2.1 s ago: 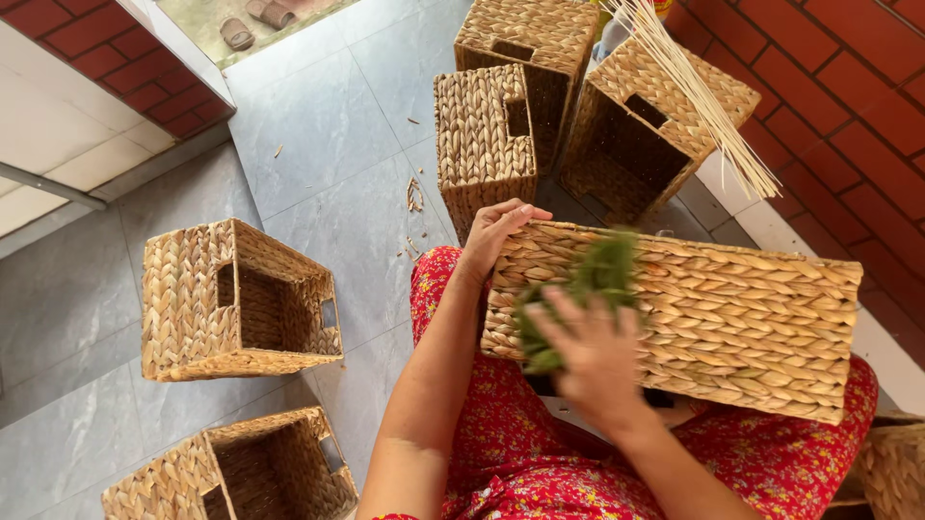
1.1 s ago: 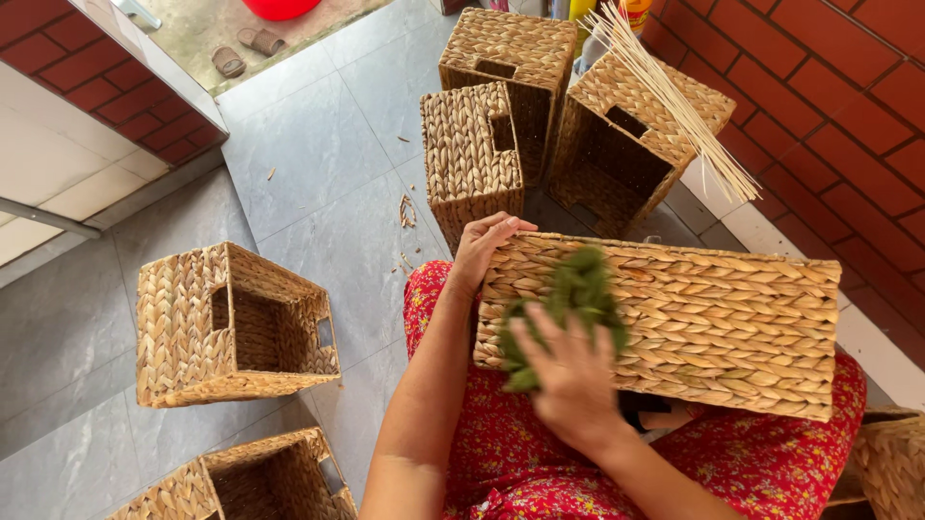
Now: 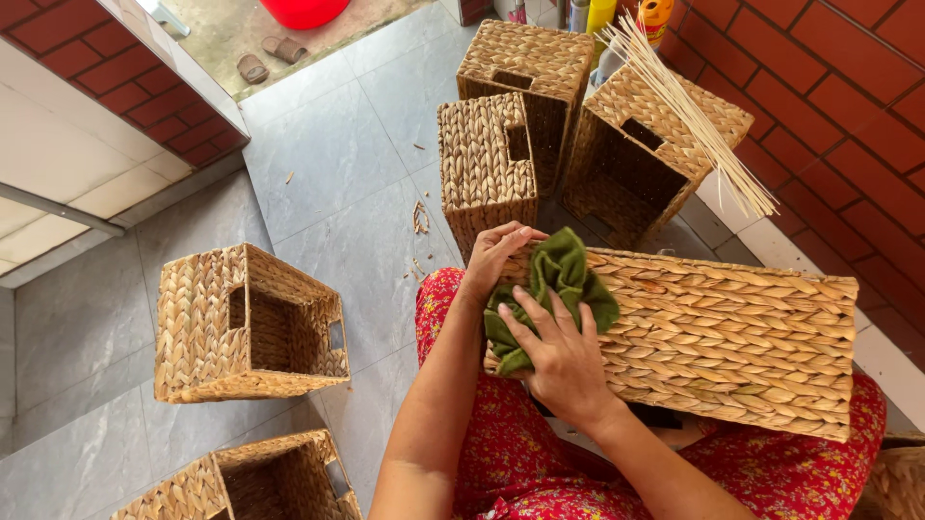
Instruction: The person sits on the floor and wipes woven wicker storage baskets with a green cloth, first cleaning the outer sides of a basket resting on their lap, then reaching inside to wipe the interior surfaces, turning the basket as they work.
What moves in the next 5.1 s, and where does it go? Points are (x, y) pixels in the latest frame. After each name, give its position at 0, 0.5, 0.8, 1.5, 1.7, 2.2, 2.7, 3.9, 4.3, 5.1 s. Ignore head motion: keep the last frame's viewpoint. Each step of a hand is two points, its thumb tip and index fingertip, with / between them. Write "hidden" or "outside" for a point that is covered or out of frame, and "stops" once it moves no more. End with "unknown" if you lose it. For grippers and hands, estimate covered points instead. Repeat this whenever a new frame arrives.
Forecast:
rectangular woven wicker basket: (672, 339) (635, 315) (676, 353) (673, 347) (671, 348) (684, 348) (675, 347) (685, 347) stops
green cloth: (549, 299) (807, 322) (682, 318) (847, 339) (780, 323) (625, 291) (716, 313) (567, 345) (704, 366) (583, 305)
left hand: (527, 228)/(543, 236) (503, 212)/(518, 221) (536, 243)/(549, 251) stops
right hand: (515, 361)/(509, 306) (790, 367)/(786, 322) (630, 360)/(637, 304) (830, 384)/(832, 335) (718, 349)/(732, 304) (604, 343)/(602, 292) (674, 346)/(684, 307) (535, 412)/(521, 361) (681, 441)/(668, 370) (571, 368)/(554, 316)

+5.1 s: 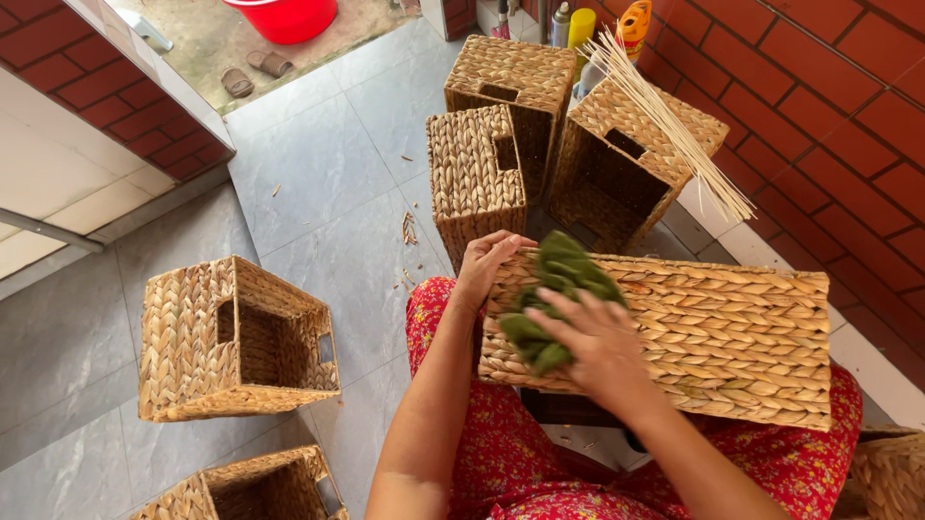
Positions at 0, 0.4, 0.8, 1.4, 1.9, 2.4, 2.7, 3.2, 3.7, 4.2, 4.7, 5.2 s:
green cloth: (561, 300) (793, 326) (548, 292) (781, 315) (557, 309) (783, 344) (546, 334) (781, 366) (544, 339) (799, 356) (530, 330) (764, 343)
right hand: (550, 363)/(533, 311) (769, 371)/(768, 322) (531, 352)/(514, 303) (745, 349)/(747, 297) (540, 368)/(517, 322) (738, 387)/(734, 332) (531, 390)/(507, 348) (778, 411)/(752, 363) (529, 397)/(506, 352) (781, 407)/(766, 350) (514, 386)/(494, 345) (726, 388)/(734, 335)

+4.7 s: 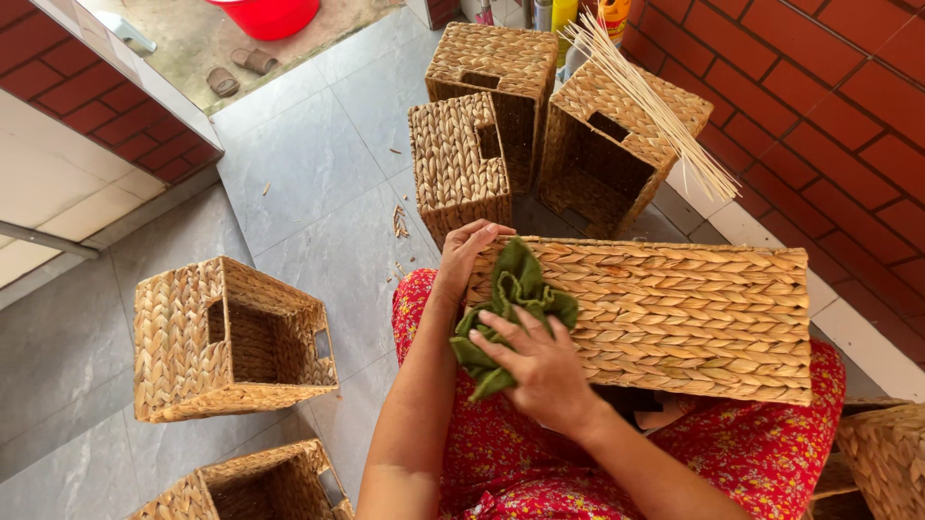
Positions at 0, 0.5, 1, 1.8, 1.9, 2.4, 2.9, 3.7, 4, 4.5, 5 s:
rectangular woven wicker basket: (639, 316) (641, 319) (639, 318) (621, 317) (622, 321) (616, 321) (613, 318) (627, 315) (645, 315) (769, 327) (684, 386)
green cloth: (513, 315) (748, 319) (570, 294) (530, 289) (597, 285) (641, 330) (641, 358) (810, 372) (866, 395) outside (891, 431)
left hand: (493, 227)/(509, 232) (505, 227)/(519, 234) (494, 227)/(510, 233) (481, 236)/(494, 241) (484, 239)/(497, 243) (483, 235)/(496, 241) (474, 234)/(488, 242) (803, 255)/(779, 256) (861, 219)/(804, 238) (625, 186)/(621, 219) (577, 319)/(554, 323)
right hand: (499, 371)/(477, 332) (713, 365)/(718, 312) (552, 359)/(541, 310) (516, 352)/(497, 301) (602, 337)/(570, 293) (594, 361)/(594, 324) (644, 417)/(612, 368) (803, 398)/(823, 360) (868, 400)/(867, 387) outside (889, 434)/(884, 410)

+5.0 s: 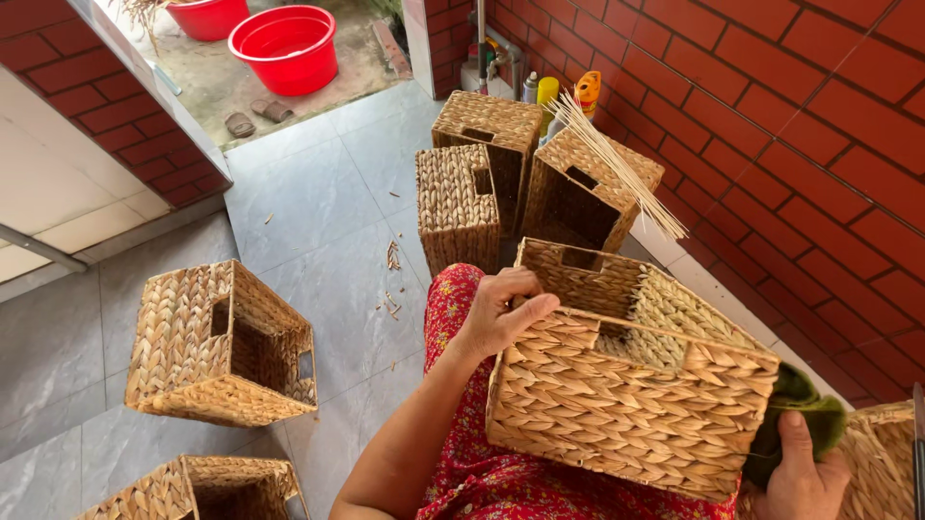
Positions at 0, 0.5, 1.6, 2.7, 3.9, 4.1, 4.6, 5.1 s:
green cloth: (795, 419) (572, 347) (530, 395) (708, 419) (642, 368) (543, 360) (739, 378) (576, 359)
left hand: (548, 302)/(531, 312) (545, 272)/(521, 293) (532, 286)/(521, 311) (546, 285)/(530, 305) (532, 270)/(519, 290) (531, 273)/(528, 293) (537, 282)/(529, 301) (523, 275)/(510, 301)
right hand: (793, 420)/(789, 404) (542, 421)/(530, 367) (500, 459)/(480, 410) (692, 469)/(665, 409) (604, 421)/(599, 354) (516, 423)/(495, 366) (704, 420)/(708, 383) (566, 413)/(542, 369)

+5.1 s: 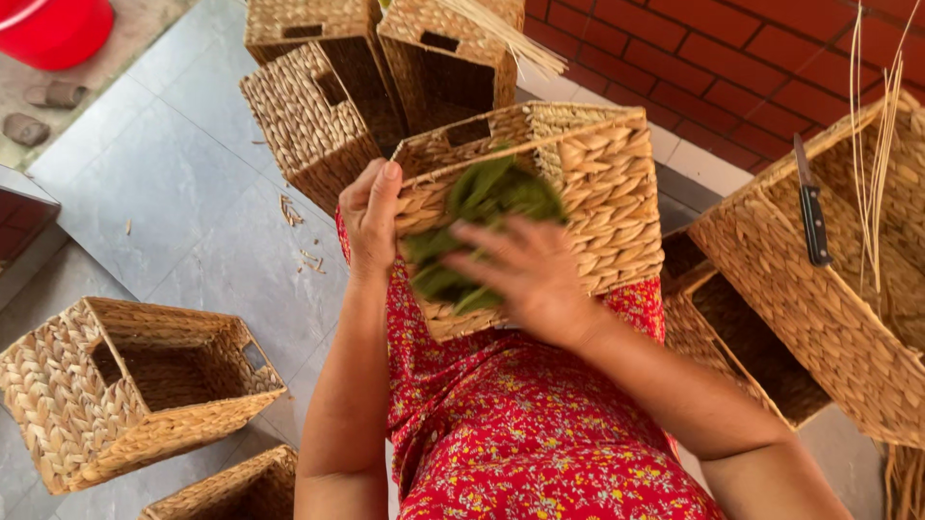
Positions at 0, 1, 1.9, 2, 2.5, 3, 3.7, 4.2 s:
rectangular woven wicker basket: (528, 217) (526, 218) (529, 214) (531, 216) (532, 211) (534, 216) (545, 203) (537, 204)
green cloth: (484, 231) (573, 287) (623, 261) (668, 255) (521, 302) (647, 245) (535, 233) (475, 237)
left hand: (390, 164)/(392, 199) (393, 171)/(389, 204) (391, 165)/(387, 202) (394, 164)/(391, 201) (390, 162)/(392, 199) (409, 170)/(400, 204) (415, 152)/(415, 182) (404, 152)/(407, 177)
right hand: (495, 287)/(451, 257) (579, 330)/(536, 319) (612, 303)/(572, 300) (653, 299)/(622, 281) (506, 342)/(449, 321) (605, 291)/(594, 242) (546, 281)/(479, 245) (464, 310)/(411, 253)

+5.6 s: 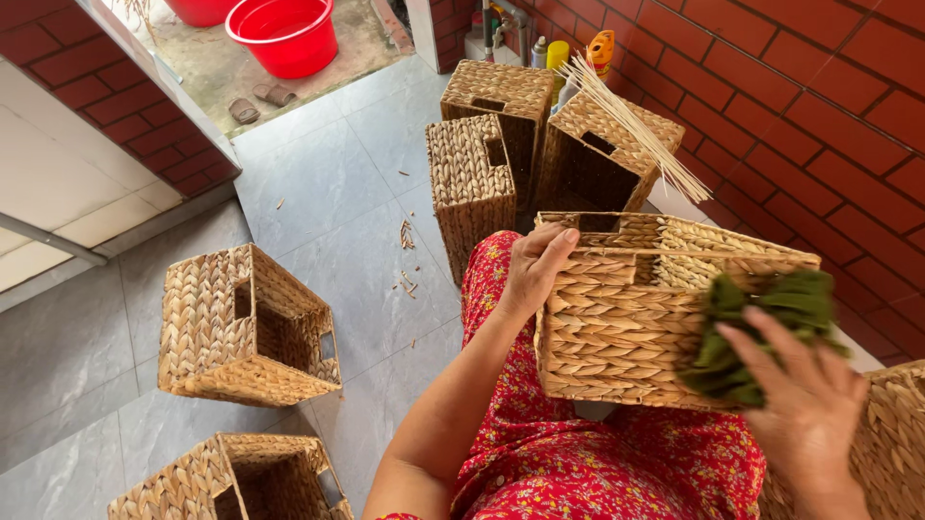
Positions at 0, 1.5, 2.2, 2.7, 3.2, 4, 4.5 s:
green cloth: (763, 335) (571, 355) (632, 366) (759, 356) (598, 368) (658, 359) (766, 335)
right hand: (751, 376)/(731, 327) (566, 436)/(524, 388) (595, 433)/(573, 383) (792, 403)/(734, 349) (576, 434)/(534, 365) (624, 411)/(589, 343) (727, 369)/(714, 322)

